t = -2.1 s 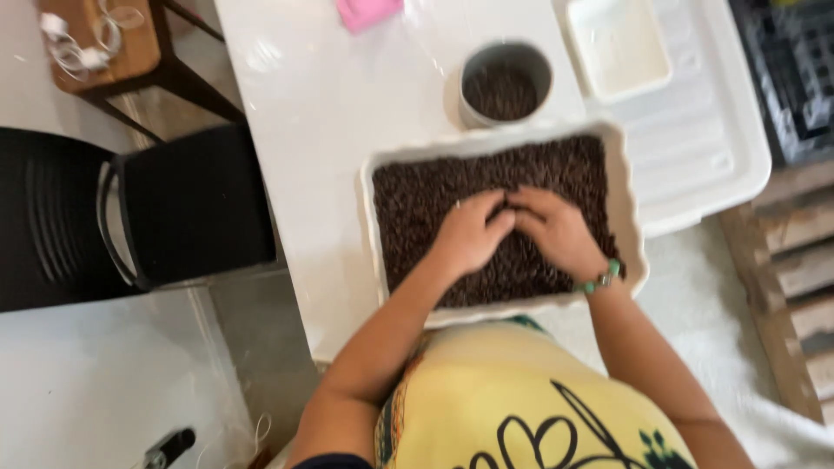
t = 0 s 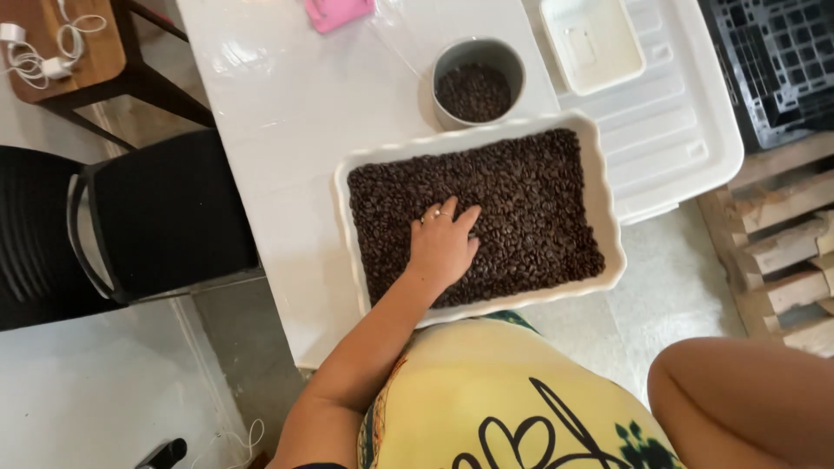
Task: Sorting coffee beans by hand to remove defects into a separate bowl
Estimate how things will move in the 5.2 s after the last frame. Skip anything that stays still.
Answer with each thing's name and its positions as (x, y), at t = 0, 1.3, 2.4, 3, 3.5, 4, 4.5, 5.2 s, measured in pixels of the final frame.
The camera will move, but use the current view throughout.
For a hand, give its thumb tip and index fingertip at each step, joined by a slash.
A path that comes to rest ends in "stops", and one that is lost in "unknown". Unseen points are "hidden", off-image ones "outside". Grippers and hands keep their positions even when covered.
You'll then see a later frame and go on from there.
pile of roasted coffee beans: (480, 219) (468, 229) (459, 218) stops
left hand: (473, 241)/(475, 211) (422, 164)/(418, 168) (397, 165)/(438, 170) (413, 161)/(452, 171) (457, 181)/(462, 175) (460, 180)/(467, 177) stops
right hand: (765, 252)/(767, 224) (438, 217)/(433, 187) (482, 197)/(479, 168) (478, 208)/(464, 174) (475, 205)/(465, 175) (472, 200)/(472, 186) (471, 200)/(467, 185) (469, 192)/(466, 187)

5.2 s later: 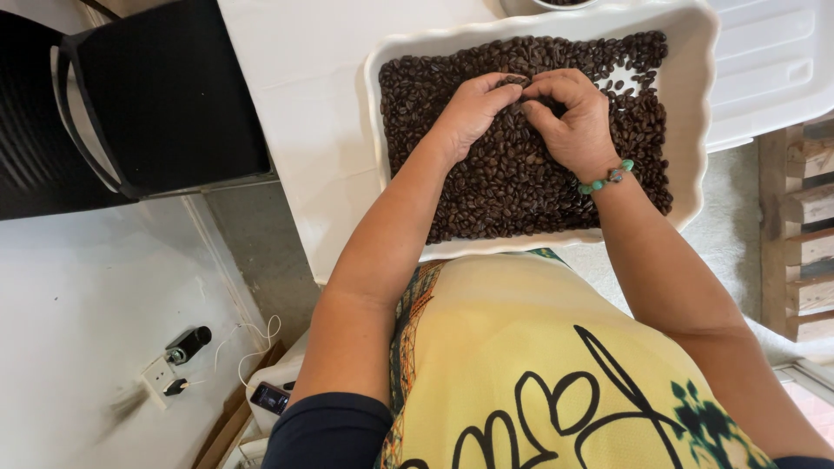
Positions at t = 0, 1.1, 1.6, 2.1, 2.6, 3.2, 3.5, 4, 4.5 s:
left hand: (520, 89)/(530, 83) (491, 102)/(499, 79) unknown
right hand: (527, 101)/(526, 93) (573, 68)/(572, 76) outside (478, 108)/(476, 80) (575, 116)/(555, 102) (574, 112)/(565, 92) (541, 120)/(535, 79) (532, 126)/(521, 83) (538, 132)/(522, 88)

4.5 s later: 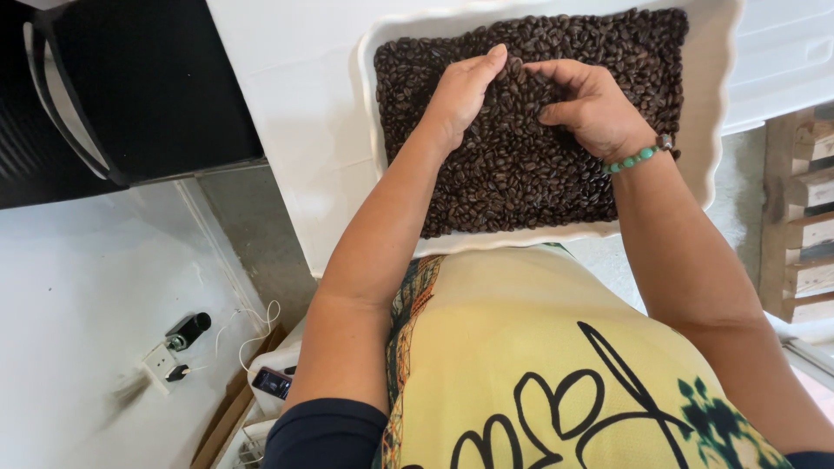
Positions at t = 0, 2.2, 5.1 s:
left hand: (505, 49)/(506, 53) (488, 118)/(499, 106) (506, 194)/(521, 126)
right hand: (540, 119)/(523, 73) (575, 20)/(574, 30) unknown

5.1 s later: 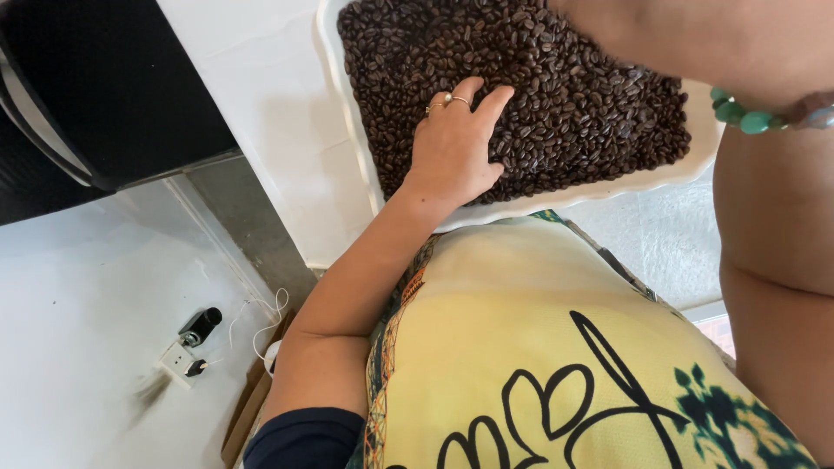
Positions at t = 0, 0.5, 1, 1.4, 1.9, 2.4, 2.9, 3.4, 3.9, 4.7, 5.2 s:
left hand: (497, 167)/(507, 91) (498, 149)/(502, 81) (485, 138)/(488, 90) (472, 137)/(475, 97) (447, 127)/(449, 113) (459, 94)/(473, 95) (472, 89)/(475, 87) (476, 88)/(481, 79) (464, 79)/(457, 59) (465, 64)/(465, 66) (461, 63)/(461, 69)

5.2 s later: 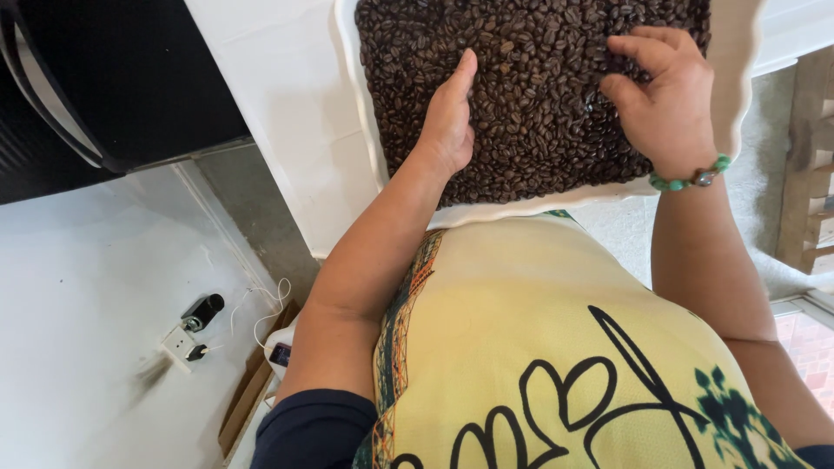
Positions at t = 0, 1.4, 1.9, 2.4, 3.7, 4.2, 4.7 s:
left hand: (473, 56)/(473, 64) (467, 58)/(474, 62) (464, 55)/(474, 61) (464, 52)/(474, 62) (471, 59)/(477, 50) (484, 80)/(483, 50) (464, 44)/(458, 23)
right hand: (607, 82)/(608, 44) (586, 58)/(590, 54) unknown

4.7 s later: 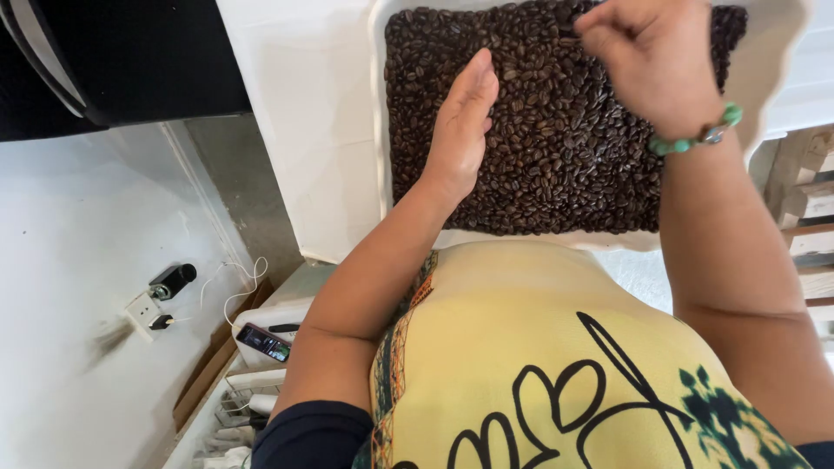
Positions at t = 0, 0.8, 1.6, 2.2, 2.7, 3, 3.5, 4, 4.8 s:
left hand: (490, 81)/(486, 53) (504, 57)/(532, 44) (578, 164)/(559, 84) (549, 164)/(538, 89) (518, 129)/(525, 104) (513, 125)/(523, 107) (507, 124)/(513, 88) (515, 103)/(508, 64) (486, 59)/(510, 53)
right hand: (576, 40)/(571, 32) (561, 85)/(549, 55) (591, 163)/(596, 101) (598, 132)/(596, 75) (612, 111)/(595, 67) (615, 100)/(592, 61) (623, 114)/(605, 92) (618, 114)/(598, 81) (563, 92)/(548, 70)

